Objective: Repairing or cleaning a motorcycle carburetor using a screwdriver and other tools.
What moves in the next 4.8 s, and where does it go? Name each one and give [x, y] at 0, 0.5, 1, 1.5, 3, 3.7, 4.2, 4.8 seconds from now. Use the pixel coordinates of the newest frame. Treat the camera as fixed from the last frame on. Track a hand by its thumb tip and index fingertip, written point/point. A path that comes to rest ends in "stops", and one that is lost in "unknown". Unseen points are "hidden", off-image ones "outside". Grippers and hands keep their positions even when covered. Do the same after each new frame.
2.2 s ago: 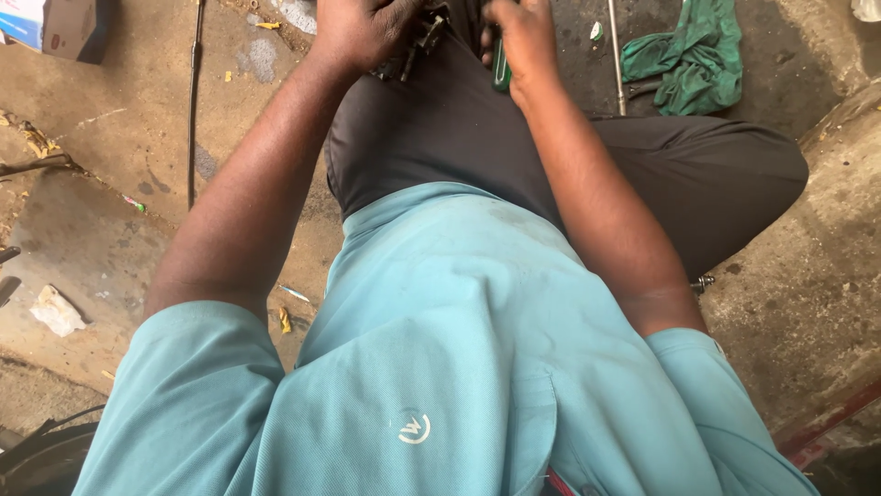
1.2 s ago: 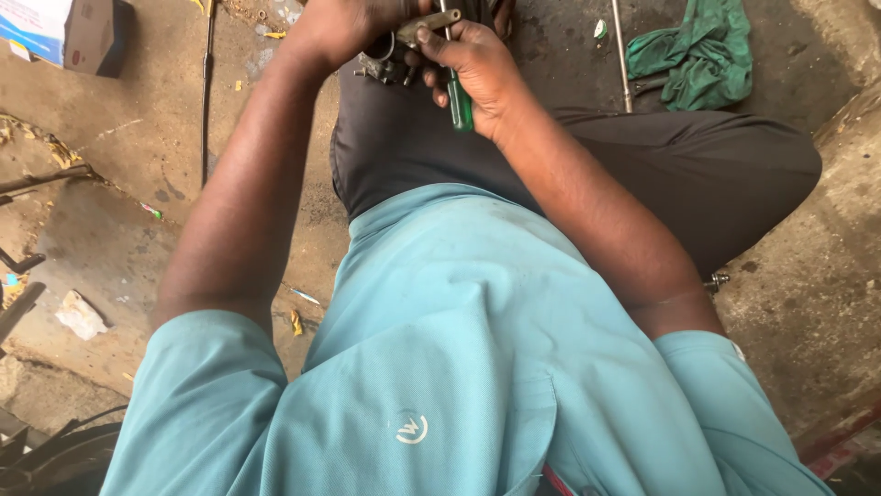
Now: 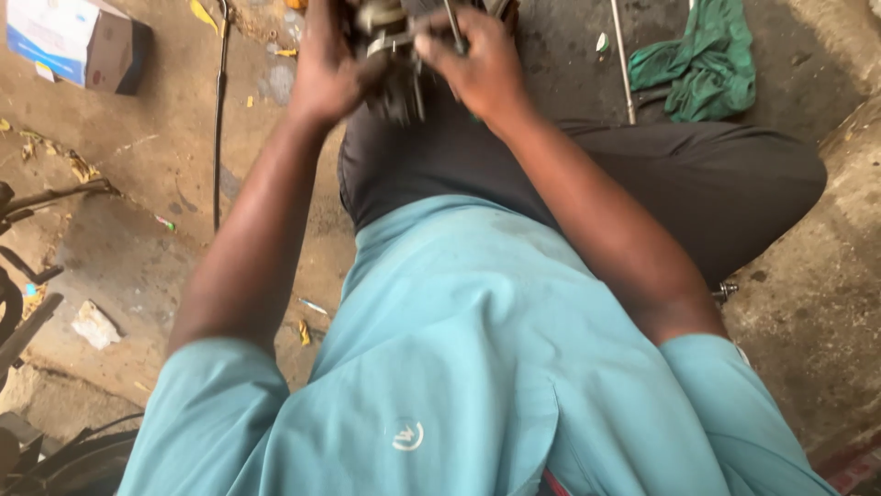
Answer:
metal carburetor: [394, 62] [409, 121] [410, 124] [401, 120] [402, 118] [404, 120] [404, 119] [398, 114]
green-handled screwdriver: [460, 44] [482, 74] [474, 83] [464, 90] [531, 88] [472, 93] [456, 94] [433, 104]
small flat metal bracket: [391, 44] [407, 77] [411, 86] [392, 104] [387, 101] [390, 103] [386, 102] [381, 110]
left hand: [389, 50]/[369, 5] [396, 86]/[377, 43] [400, 87]/[380, 49] [401, 119]/[363, 74] [395, 103]/[367, 81] [395, 106]/[369, 72] [393, 103]/[371, 77] [390, 105]/[368, 53]
right hand: [421, 36]/[424, 29] [441, 70]/[446, 77] [432, 91]/[431, 72] [423, 98]/[425, 83] [510, 68]/[499, 45] [434, 97]/[429, 88] [420, 104]/[420, 99] [419, 105]/[434, 96]

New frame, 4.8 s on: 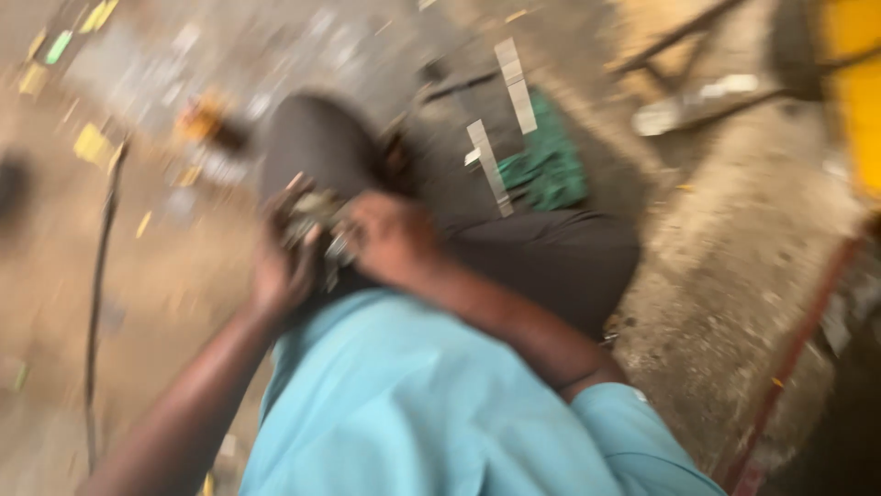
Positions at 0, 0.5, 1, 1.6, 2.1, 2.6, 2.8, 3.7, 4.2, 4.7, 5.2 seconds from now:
green-handled screwdriver: [353, 225] [337, 234] [336, 234] [335, 219] [336, 229] [341, 227] [339, 224] [324, 209] [319, 206] [314, 217] [345, 187]
small flat metal bracket: [307, 233] [303, 238] [307, 239] [310, 223] [309, 234] hidden hidden hidden hidden hidden [325, 211]
left hand: [314, 227]/[293, 188] [314, 238]/[294, 204] [323, 238]/[300, 205] [322, 233]/[302, 198] [323, 231]/[303, 196] [325, 231]/[303, 191] [326, 225]/[303, 183] [333, 224]/[305, 196] [328, 217]/[308, 185] [330, 220]/[321, 188] [331, 219]/[317, 184]
right hand: [341, 226]/[353, 219] [334, 248]/[354, 233] [341, 240]/[357, 228] [344, 235]/[358, 220] [344, 238]/[357, 214] [346, 232]/[361, 213] [350, 221]/[364, 211] [311, 216]/[301, 205] [301, 213]/[302, 201] [303, 203]/[303, 194] [331, 184]/[330, 177]

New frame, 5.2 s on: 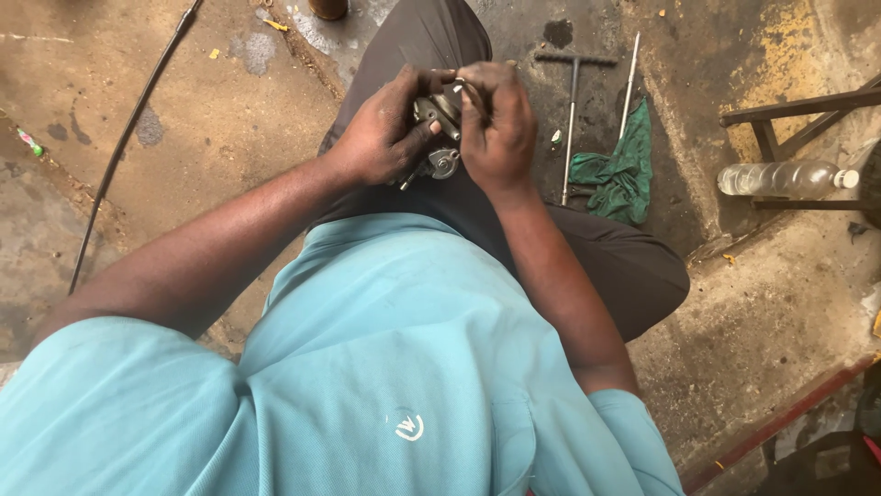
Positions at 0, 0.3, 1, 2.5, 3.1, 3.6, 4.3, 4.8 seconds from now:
metal carburetor: [438, 135] [429, 141] [429, 131] [462, 129] [457, 129] [458, 138] [459, 145] [455, 146]
green-handled screwdriver: [475, 99] [461, 132] [437, 127] [464, 109] [464, 112] [476, 117] [477, 125] [475, 130]
left hand: [437, 126]/[441, 81] [433, 130]/[438, 83] [440, 122]/[440, 72] [467, 122]/[482, 81] [463, 123]/[478, 89] [462, 129]/[477, 94] [462, 135]/[474, 102] [461, 136]/[476, 103]
right hand: [463, 89]/[465, 80] [436, 121]/[441, 109] [441, 118]/[442, 103] [480, 126]/[480, 114] [466, 126]/[482, 108] [467, 119]/[480, 122] [468, 123]/[485, 118] [466, 134]/[485, 123]

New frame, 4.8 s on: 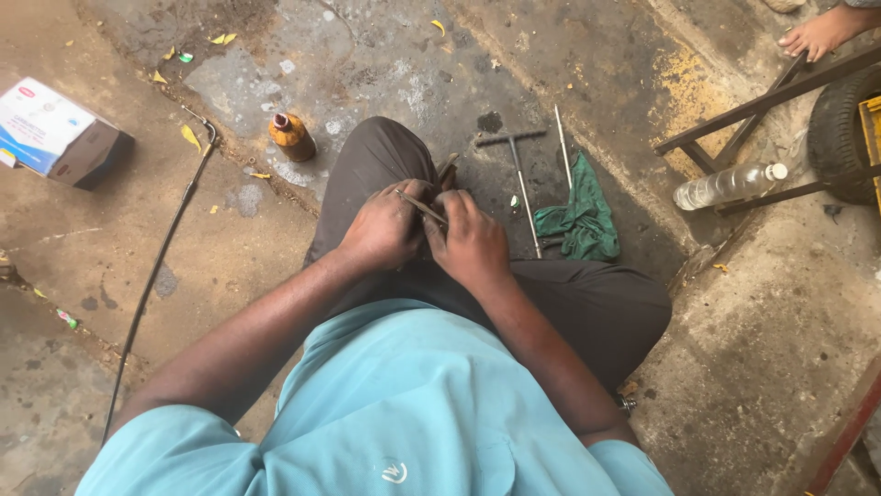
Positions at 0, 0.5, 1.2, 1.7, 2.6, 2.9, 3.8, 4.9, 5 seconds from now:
metal carburetor: [423, 231] [425, 221] [418, 215] [410, 219] [410, 218] [411, 218] stops
green-handled screwdriver: [435, 215] [422, 207] [429, 208] [557, 244] [469, 212] [463, 214] [456, 216] [472, 211] [466, 211]
left hand: [425, 222]/[431, 193] [426, 216]/[434, 185] [421, 215]/[420, 176] [416, 210]/[411, 179] stops
right hand: [428, 220]/[442, 207] [436, 217]/[439, 194] [431, 212]/[442, 189] [548, 250]/[545, 224] [492, 230]/[513, 204] [488, 234]/[499, 207] [463, 228]/[497, 192] [478, 214]/[514, 177] [477, 217]/[511, 181]

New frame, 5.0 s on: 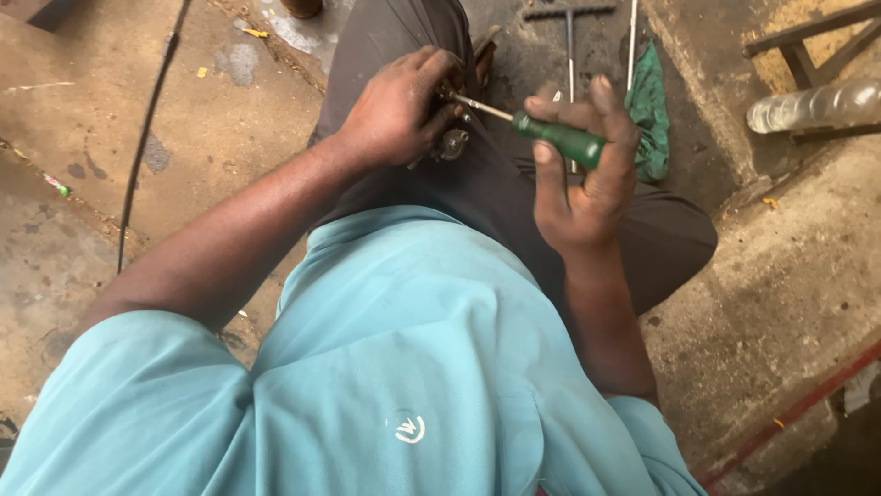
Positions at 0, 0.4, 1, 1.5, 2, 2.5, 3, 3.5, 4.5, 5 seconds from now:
metal carburetor: [449, 124] [448, 125] [446, 124] [448, 123] [450, 126] [451, 125] [451, 121] [450, 121] [463, 147] [461, 155]
green-handled screwdriver: [523, 123] [523, 117] [523, 111] [522, 115] [520, 118] [527, 113] [526, 109] [522, 115] [556, 160] [539, 191]
left hand: [454, 111]/[453, 70] [456, 113]/[456, 71] [453, 112]/[454, 73] [454, 109]/[457, 71] [455, 113]/[462, 73] [454, 110]/[459, 71] [455, 111]/[458, 74] [457, 111]/[460, 73] [471, 124]/[490, 94] [472, 136]/[489, 115]
right hand: [534, 132]/[594, 87] [532, 127]/[589, 85] [534, 120]/[592, 59] [531, 123]/[585, 76] [531, 117]/[596, 73] [541, 123]/[597, 75] [534, 121]/[599, 70] [519, 122]/[578, 80] [561, 188]/[572, 156] [541, 197]/[529, 176]

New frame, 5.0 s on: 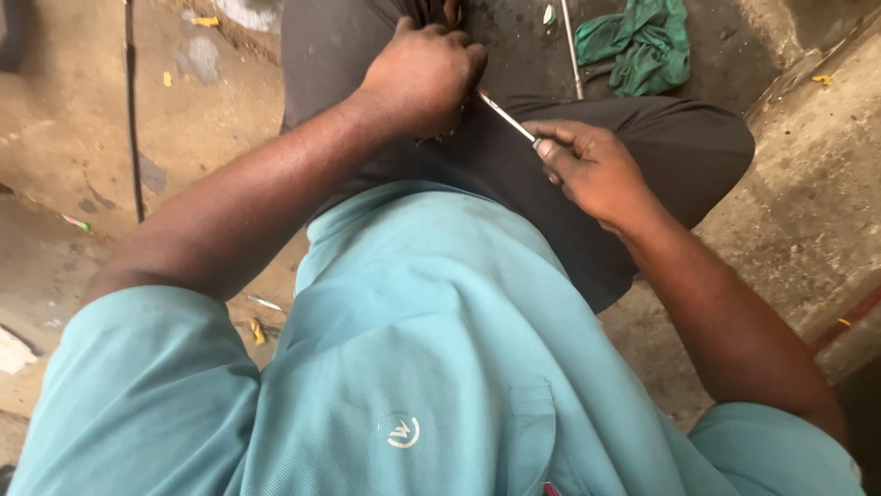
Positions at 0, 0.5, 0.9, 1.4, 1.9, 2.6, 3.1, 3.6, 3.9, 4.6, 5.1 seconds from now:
green-handled screwdriver: [537, 142] [511, 129] [557, 150] [544, 155] [542, 159] [541, 160] [537, 162] [545, 158] [543, 161] stops
left hand: [454, 100]/[466, 73] [447, 100]/[465, 59] [445, 90]/[463, 40] [449, 89]/[461, 46] [450, 92]/[461, 49] [449, 89]/[460, 49] [448, 95]/[460, 53] [449, 96]/[458, 55] [451, 90]/[463, 42] [450, 98]/[461, 56] [449, 100]/[458, 58]
right hand: [539, 148]/[523, 129] [525, 154]/[518, 131] [552, 152]/[547, 131] [533, 158]/[534, 137] [532, 162]/[534, 143] [533, 162]/[535, 144] [531, 165]/[550, 136] [535, 165]/[562, 155] [530, 167]/[557, 158] [529, 166]/[551, 157] [530, 174]/[552, 153]

